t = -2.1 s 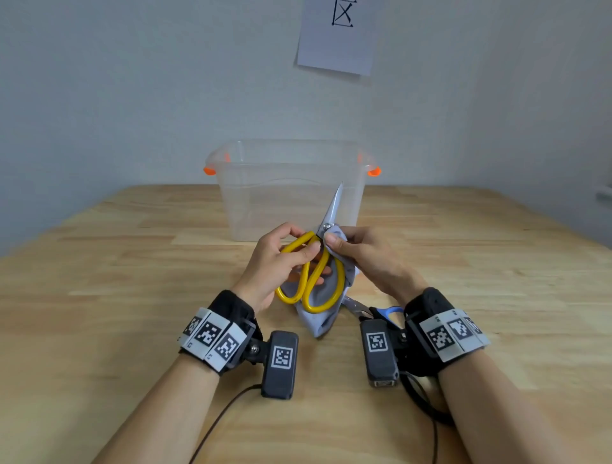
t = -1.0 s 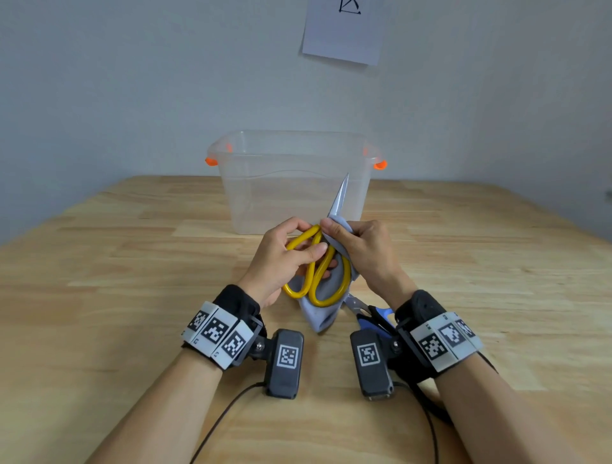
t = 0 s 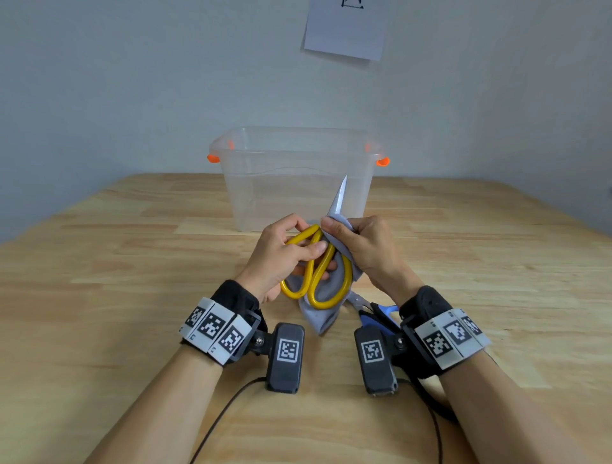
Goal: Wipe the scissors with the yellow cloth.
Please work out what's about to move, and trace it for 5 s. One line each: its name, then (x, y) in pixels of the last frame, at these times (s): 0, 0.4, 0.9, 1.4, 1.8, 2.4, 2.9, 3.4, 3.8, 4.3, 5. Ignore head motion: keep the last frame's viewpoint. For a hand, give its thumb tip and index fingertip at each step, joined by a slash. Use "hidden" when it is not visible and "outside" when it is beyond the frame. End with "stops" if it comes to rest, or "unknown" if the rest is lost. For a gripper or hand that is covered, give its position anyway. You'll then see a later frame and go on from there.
yellow-handled scissors: (322, 251) (320, 247) (314, 239) (318, 247) (318, 250) (312, 239) (319, 243) (318, 243) (315, 238) (318, 244) (314, 239)
gray cloth: (334, 278) (335, 276) (334, 272) (333, 274) (335, 275) (340, 264) (335, 272) (335, 270) (338, 263) stops
left hand: (323, 246)/(310, 242) (319, 243)/(307, 238) (315, 236)/(305, 230) (322, 246)/(314, 237) (320, 249)/(312, 239) (315, 239)/(305, 227) (319, 257)/(317, 233) (316, 255)/(313, 233) (314, 251)/(309, 229) (316, 256)/(314, 234) (313, 251)/(309, 229)
right hand: (325, 219)/(333, 245) (334, 225)/(335, 246) (338, 230)/(325, 217) (323, 228)/(328, 224) (329, 232)/(327, 229) (341, 216)/(343, 214) (323, 230)/(338, 228) (329, 229)/(341, 231) (338, 217)/(339, 223) (331, 225)/(339, 226) (343, 214)/(335, 221)

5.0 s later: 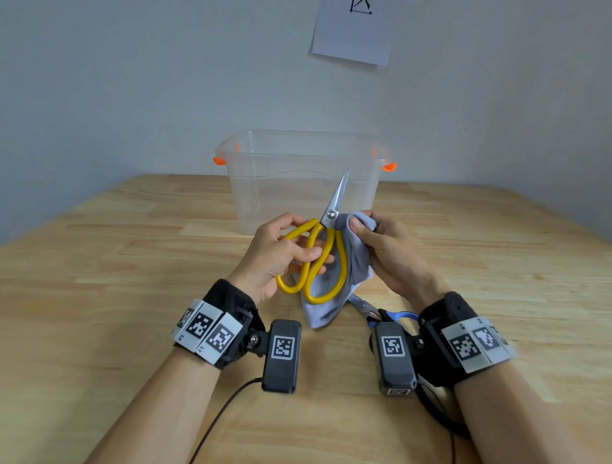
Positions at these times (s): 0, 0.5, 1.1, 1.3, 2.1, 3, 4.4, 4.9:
left hand: (318, 256)/(315, 234) (325, 261)/(321, 239) (325, 259)/(321, 237) (323, 254)/(319, 233) (322, 254)/(318, 232) (324, 254)/(318, 234) (323, 253)/(317, 231) (330, 261)/(325, 239)
right hand: (349, 219)/(341, 225) (333, 238)/(341, 235) (342, 235)/(343, 225) (349, 227)/(352, 222) (338, 224)/(339, 230) (348, 217)/(335, 231) (347, 220)/(334, 223) (335, 219)/(332, 226)

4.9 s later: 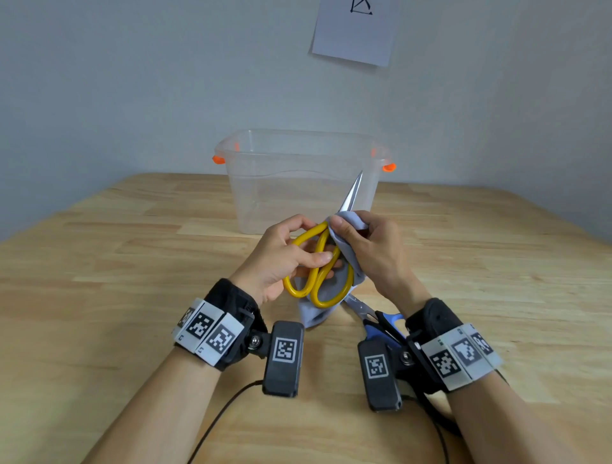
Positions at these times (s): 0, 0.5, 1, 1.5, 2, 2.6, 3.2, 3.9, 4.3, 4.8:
left hand: (329, 260)/(325, 238) (325, 256)/(322, 237) (333, 262)/(328, 241) (330, 263)/(324, 244) (326, 262)/(320, 244) (329, 261)/(323, 244) (318, 253)/(313, 230) (318, 257)/(316, 235) (329, 260)/(323, 242) (331, 265)/(330, 250)
right hand: (334, 218)/(331, 226) (337, 226)/(330, 225) (342, 211)/(341, 236) (339, 214)/(342, 242) (335, 220)/(332, 233) (346, 207)/(348, 248) (350, 224)/(360, 226) (349, 216)/(342, 223) (336, 229)/(340, 224) (328, 232)/(331, 235)

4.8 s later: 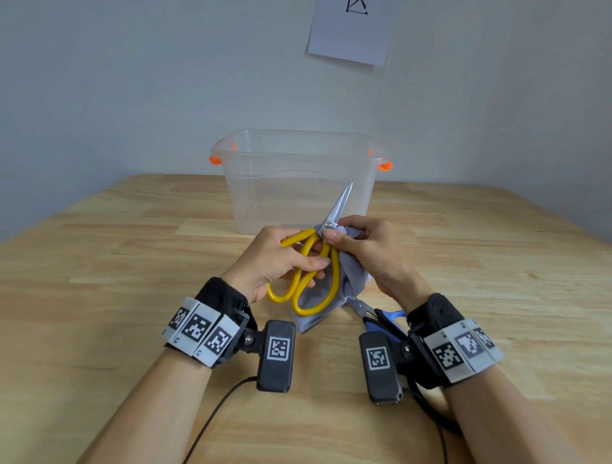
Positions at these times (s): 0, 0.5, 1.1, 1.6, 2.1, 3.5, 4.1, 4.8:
gray cloth: (342, 275) (342, 273) (343, 272) (345, 268) (343, 259) (343, 270) stops
left hand: (327, 264)/(326, 249) (325, 268)/(322, 254) (325, 272)/(322, 260) (327, 273)/(324, 261) (323, 262)/(320, 251) (329, 272)/(326, 258) (329, 275)/(329, 261) (321, 260)/(316, 250)
right hand: (324, 231)/(327, 234) (330, 224)/(327, 238) (334, 221)/(331, 230) (342, 211)/(338, 221) (345, 216)/(332, 213) (336, 220)/(334, 237) (343, 212)/(341, 234) (355, 209)/(349, 211)

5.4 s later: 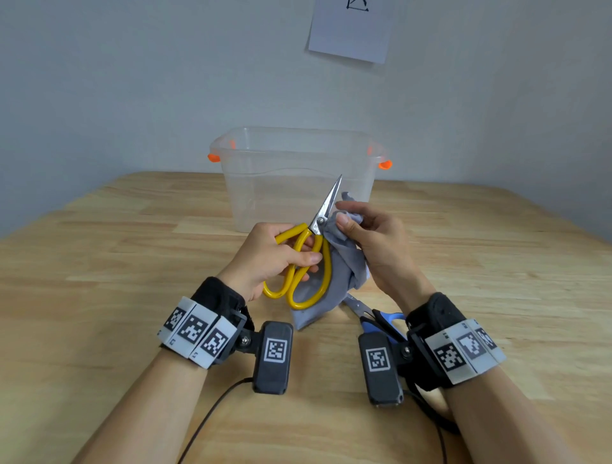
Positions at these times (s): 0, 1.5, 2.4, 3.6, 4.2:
yellow-handled scissors: (307, 248) (313, 248) (314, 254) (316, 263) (309, 260)
left hand: (318, 260)/(314, 250) (323, 257)/(319, 250) (325, 268)/(322, 257) (325, 273)/(321, 265) (320, 271)/(317, 263)
right hand: (339, 218)/(336, 210) (335, 217)/(339, 215) (337, 213)/(344, 241) (341, 209)/(362, 245) (330, 218)/(347, 249)

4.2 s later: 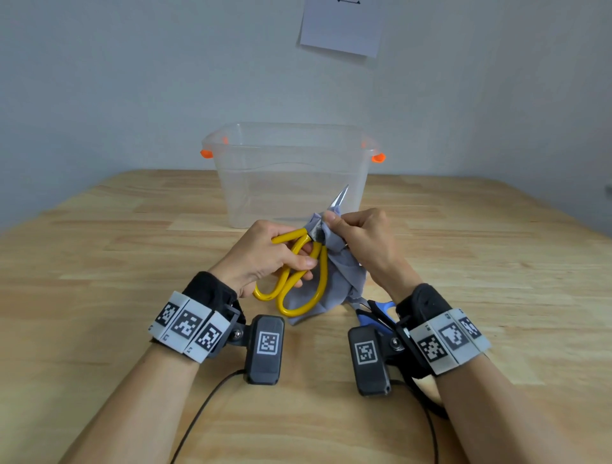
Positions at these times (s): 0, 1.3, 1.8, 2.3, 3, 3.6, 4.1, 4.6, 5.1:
yellow-handled scissors: (303, 254) (306, 257) (302, 253) (291, 265) (281, 257) (280, 253) (290, 240) (297, 246) (301, 246)
gray cloth: (337, 270) (337, 267) (335, 268) (331, 263) (324, 259) (325, 252) (331, 267) stops
left hand: (314, 264)/(311, 257) (314, 271)/(309, 263) (310, 265)/(304, 260) (301, 278)/(295, 271) (289, 269)/(283, 264) (290, 263)/(285, 258) (297, 252)/(292, 247) (305, 258)/(298, 254) (311, 260)/(307, 252)
right hand: (323, 212)/(341, 242) (330, 206)/(347, 238) (322, 206)/(341, 236) (327, 194)/(346, 229) (319, 193)/(335, 228) (334, 179)/(348, 208) (320, 214)/(332, 212) (320, 218)/(313, 230) (313, 212)/(319, 223)

